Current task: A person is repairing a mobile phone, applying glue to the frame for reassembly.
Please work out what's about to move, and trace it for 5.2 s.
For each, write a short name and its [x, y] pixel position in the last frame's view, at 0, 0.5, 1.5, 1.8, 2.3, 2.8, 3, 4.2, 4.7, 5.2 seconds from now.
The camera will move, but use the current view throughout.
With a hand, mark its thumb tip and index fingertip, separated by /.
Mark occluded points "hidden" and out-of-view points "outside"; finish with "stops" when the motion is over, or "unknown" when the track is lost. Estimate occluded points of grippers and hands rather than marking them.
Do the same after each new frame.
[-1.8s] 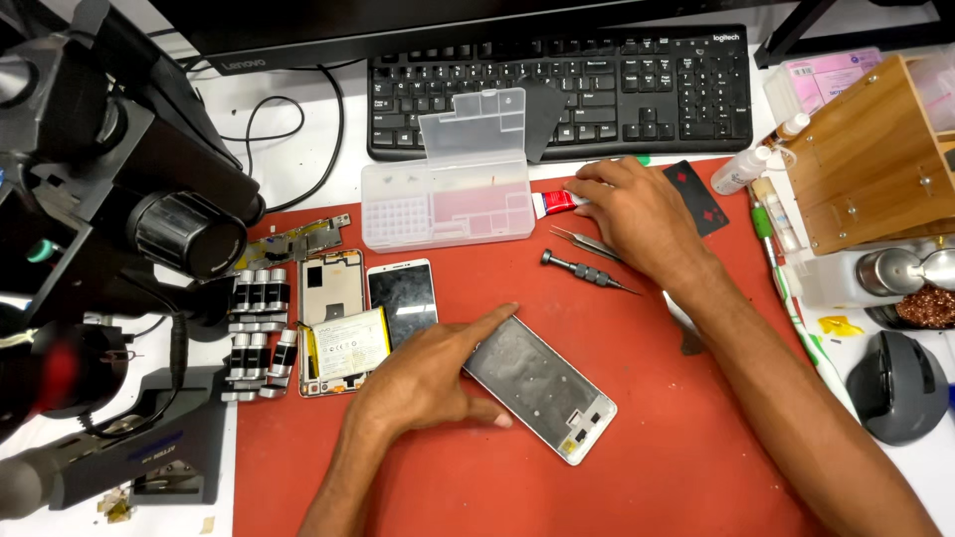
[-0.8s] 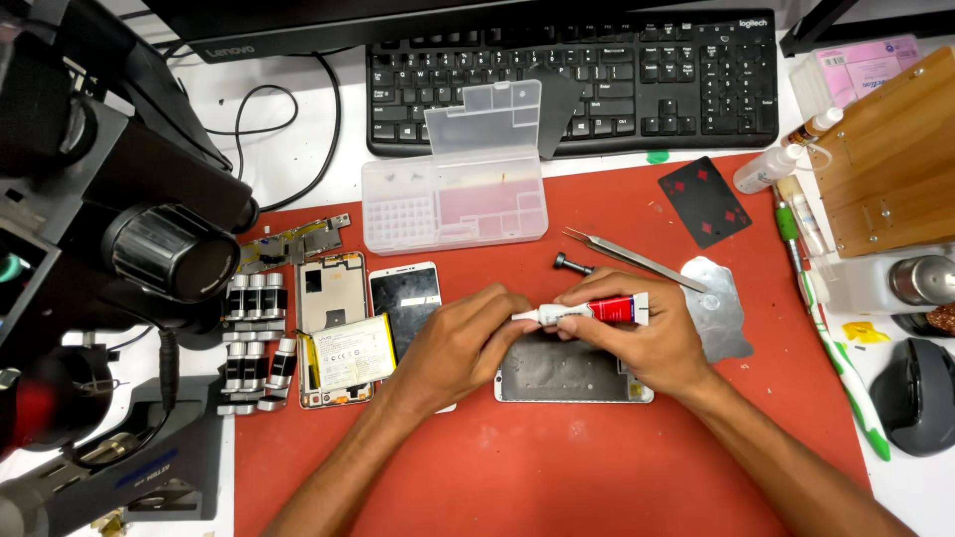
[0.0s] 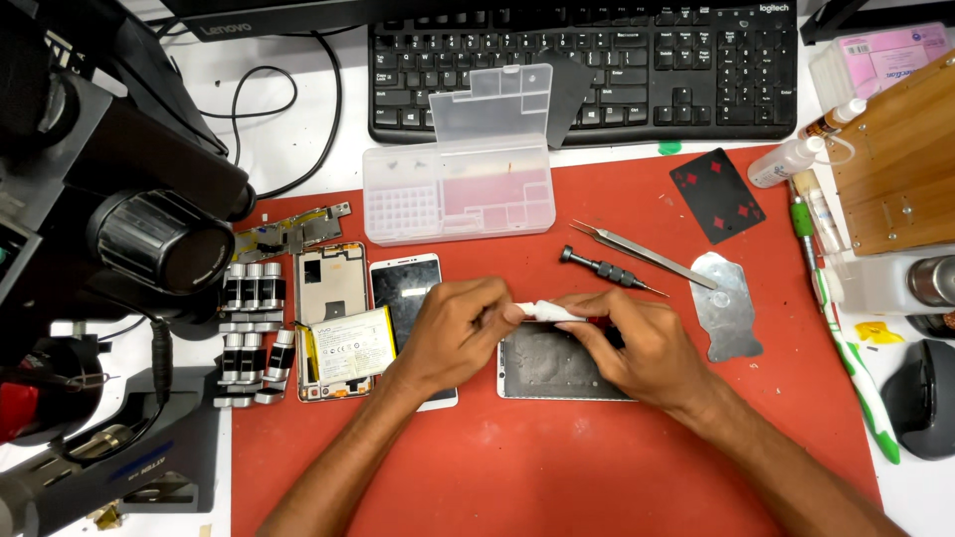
red and white glue tube: [567, 315] [556, 308] [542, 335] [538, 339] [540, 338] [538, 337] [538, 337] [542, 329] stops
small white glue cap with pin: [524, 309] [483, 295] [476, 286] [476, 287] hidden hidden hidden hidden hidden hidden
left hand: [525, 304]/[500, 328] [482, 266]/[458, 338] [467, 265]/[451, 322] [465, 264]/[453, 325] [536, 387]/[476, 398] [629, 486]/[594, 473] [632, 485]/[595, 473] [635, 485]/[616, 457] [636, 484]/[608, 467] [636, 484]/[611, 463]
right hand: [561, 318]/[572, 309] [575, 320]/[556, 294] [551, 351]/[569, 342] [550, 351]/[576, 349] [555, 349]/[575, 347] [555, 342]/[577, 346] [555, 338]/[573, 343] [564, 325]/[570, 342] stops

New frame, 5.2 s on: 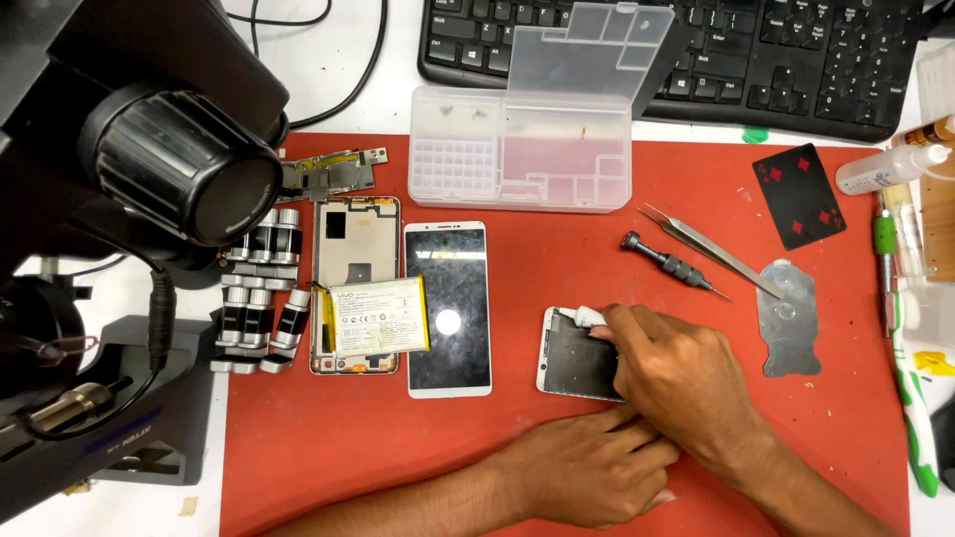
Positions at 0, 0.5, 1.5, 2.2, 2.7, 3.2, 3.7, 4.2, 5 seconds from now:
red and white glue tube: [591, 316] [595, 317] [610, 320] [625, 323] [636, 326] [646, 328] [655, 332] [664, 333] [673, 335]
left hand: [678, 495]/[647, 468] [674, 489]/[644, 469] [676, 490]/[653, 466] [677, 491]/[655, 465] [677, 491]/[665, 462] [679, 489]/[676, 452] [678, 490]/[652, 465] [680, 493]/[646, 469] [680, 492]/[642, 471]
right hand: [613, 317]/[616, 329] [624, 322]/[626, 339] [630, 324]/[640, 341] [633, 328]/[658, 350] [649, 330]/[671, 358] [659, 331]/[683, 362] [672, 337]/[694, 369] [700, 350]/[700, 365] [714, 356]/[705, 364]

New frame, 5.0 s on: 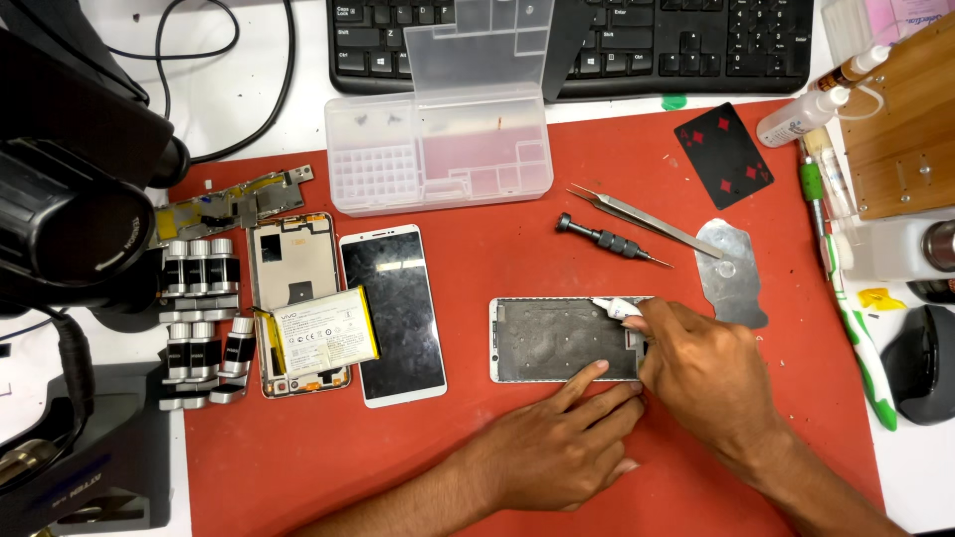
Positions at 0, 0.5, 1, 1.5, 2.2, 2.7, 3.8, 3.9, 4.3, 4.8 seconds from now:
red and white glue tube: [622, 309] [634, 309] [641, 311] [648, 312] [649, 312] [645, 313] [652, 313] [652, 313] [660, 313] [661, 315]
right hand: [663, 324]/[655, 333] [669, 319]/[667, 335] [667, 316]/[676, 340] [672, 320]/[678, 335] [670, 321]/[676, 333] [662, 319]/[674, 336] [674, 321]/[681, 341] [673, 319]/[683, 339] [696, 325]/[686, 340] [691, 323]/[690, 346]

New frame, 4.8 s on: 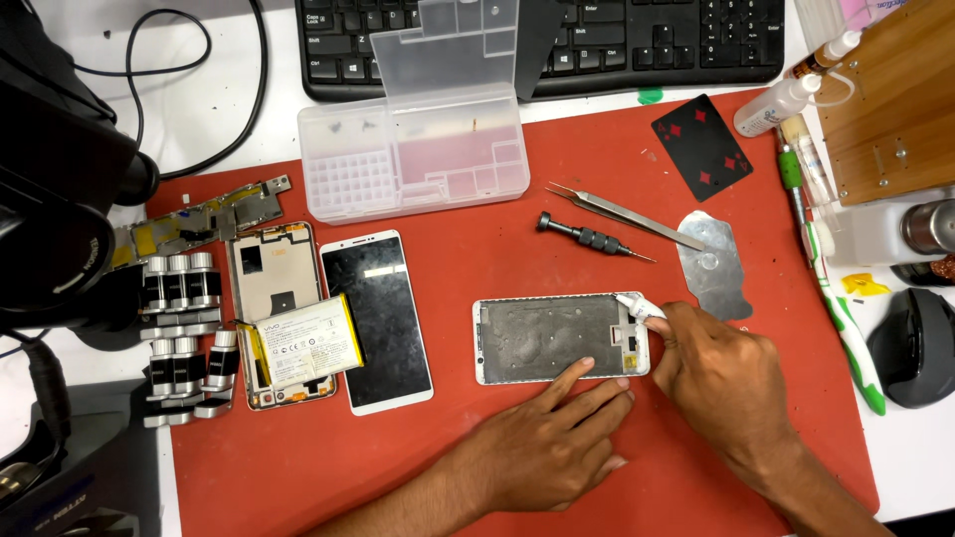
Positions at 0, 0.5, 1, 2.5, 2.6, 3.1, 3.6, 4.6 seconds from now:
red and white glue tube: [646, 309] [652, 310] [663, 308] [663, 311] [664, 311] [670, 313] stops
right hand: [676, 316]/[676, 338] [669, 313]/[684, 345] [685, 313]/[690, 334] [689, 319]/[691, 338] [691, 321]/[689, 335] [686, 319]/[698, 337] [694, 322]/[702, 342] [690, 321]/[706, 350]

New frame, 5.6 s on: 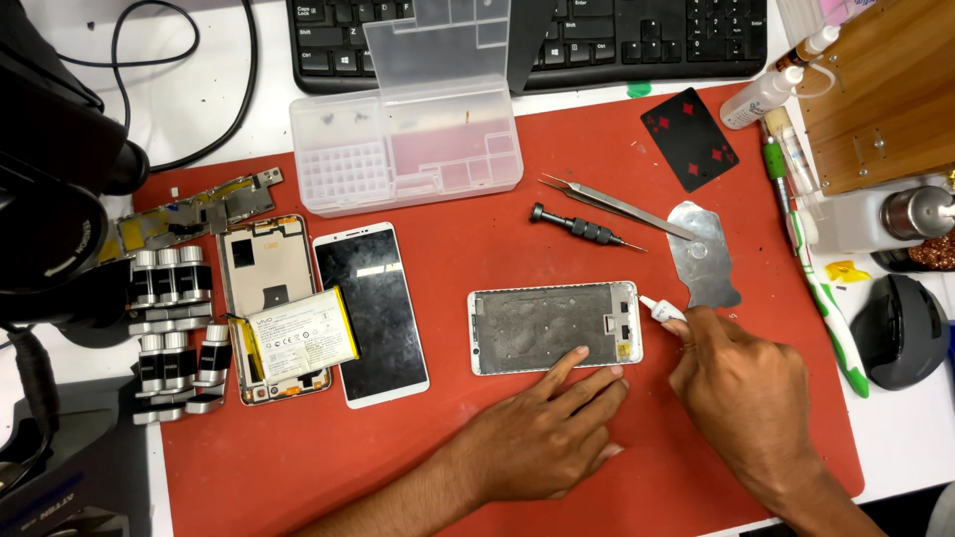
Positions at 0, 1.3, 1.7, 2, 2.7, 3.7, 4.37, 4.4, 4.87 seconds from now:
red and white glue tube: [667, 312] [677, 335] [668, 334] [667, 334] [687, 328] [598, 276] [566, 267] stops
small white glue cap with pin: hidden [596, 396] [455, 242] [437, 222] stops
left hand: [621, 443]/[588, 433] [604, 405]/[572, 400] [453, 246]/[451, 230] [519, 312]/[492, 226] [540, 397]/[475, 312] [499, 313]/[472, 271] [455, 298]/[477, 259] stops
right hand: [706, 333]/[695, 342] [677, 340]/[659, 324] [672, 339]/[656, 323] [672, 339]/[657, 323] [673, 335]/[664, 318] [613, 297]/[597, 286] [584, 272]/[605, 277] stops

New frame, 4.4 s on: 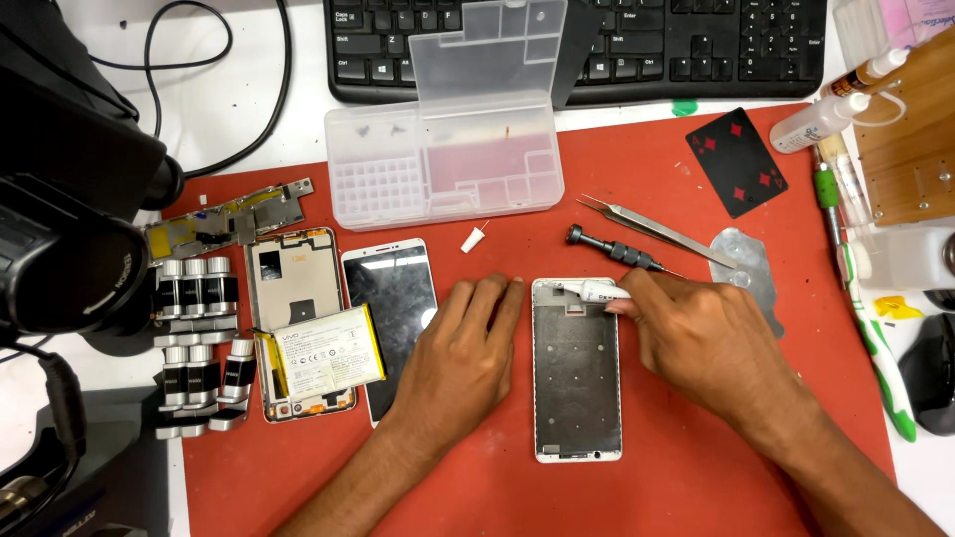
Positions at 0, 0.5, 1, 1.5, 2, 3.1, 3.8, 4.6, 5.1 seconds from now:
red and white glue tube: [603, 291] [601, 287] [599, 288] [598, 288] [599, 290] [606, 290] [612, 291] [623, 292] [628, 295]
left hand: [487, 320]/[514, 281] [486, 325]/[518, 277] [570, 387]/[537, 266] [534, 498]/[552, 281] [555, 485]/[551, 277] stops
right hand: [621, 296]/[644, 302] [619, 291]/[646, 304] [623, 292]/[643, 305] [617, 293]/[644, 309] [617, 298]/[645, 312] [631, 294]/[648, 318] [664, 303]/[651, 313] [671, 305]/[659, 318] [673, 303]/[666, 321]

